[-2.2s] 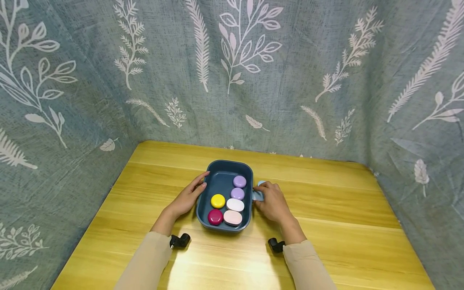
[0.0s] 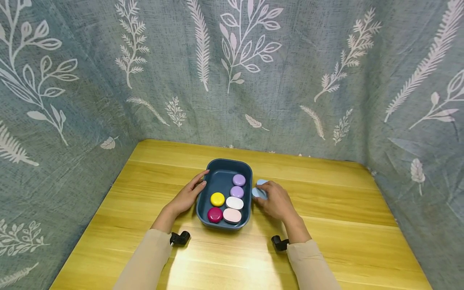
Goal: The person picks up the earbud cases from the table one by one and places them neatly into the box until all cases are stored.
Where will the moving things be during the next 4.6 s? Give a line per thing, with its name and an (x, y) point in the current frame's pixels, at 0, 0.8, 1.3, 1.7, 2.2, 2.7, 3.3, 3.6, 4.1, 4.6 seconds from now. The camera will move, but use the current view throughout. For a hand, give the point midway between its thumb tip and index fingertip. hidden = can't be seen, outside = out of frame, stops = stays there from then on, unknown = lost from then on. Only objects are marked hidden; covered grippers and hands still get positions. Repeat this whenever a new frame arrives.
light blue oval earbud case: (260, 193) (262, 190) (262, 188) (259, 186) (254, 184) (249, 183) (241, 182) (238, 183) (233, 184) (229, 185)
right hand: (260, 190) (263, 186) (262, 186) (260, 184) (254, 182) (249, 181) (242, 181) (239, 181) (235, 181) (231, 182)

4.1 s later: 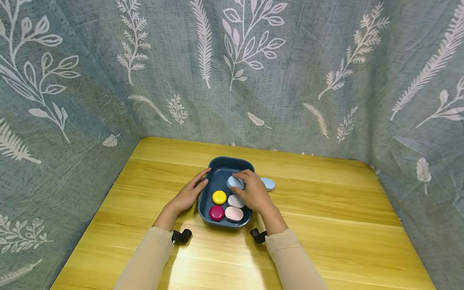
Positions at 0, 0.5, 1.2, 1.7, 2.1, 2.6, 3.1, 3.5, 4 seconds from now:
light blue oval earbud case: (236, 183) (231, 183) (228, 183) (225, 182) stops
right hand: (237, 180) (233, 181) (230, 180) (227, 180) stops

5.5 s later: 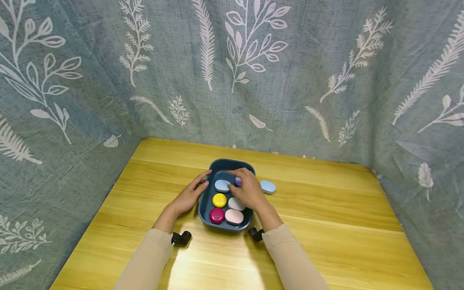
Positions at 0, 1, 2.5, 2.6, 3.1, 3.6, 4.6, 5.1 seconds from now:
right hand: (233, 177) (248, 176) (262, 175) (263, 176) (266, 180) (266, 182) (267, 180) (265, 175)

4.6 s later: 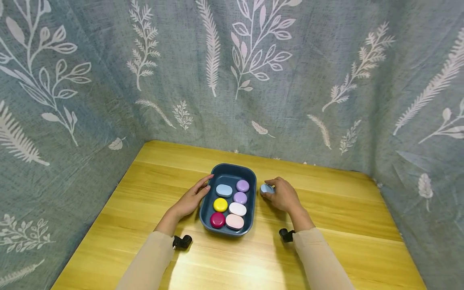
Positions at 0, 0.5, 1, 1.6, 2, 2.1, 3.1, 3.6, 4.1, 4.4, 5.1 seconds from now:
light blue oval earbud case: (268, 189) (266, 184) (260, 181) (251, 177) (246, 175) (245, 175) (237, 174) (233, 173) (230, 174) stops
right hand: (268, 185) (266, 181) (261, 178) (252, 174) (247, 175) (246, 175) (238, 173) (233, 172) (232, 172) stops

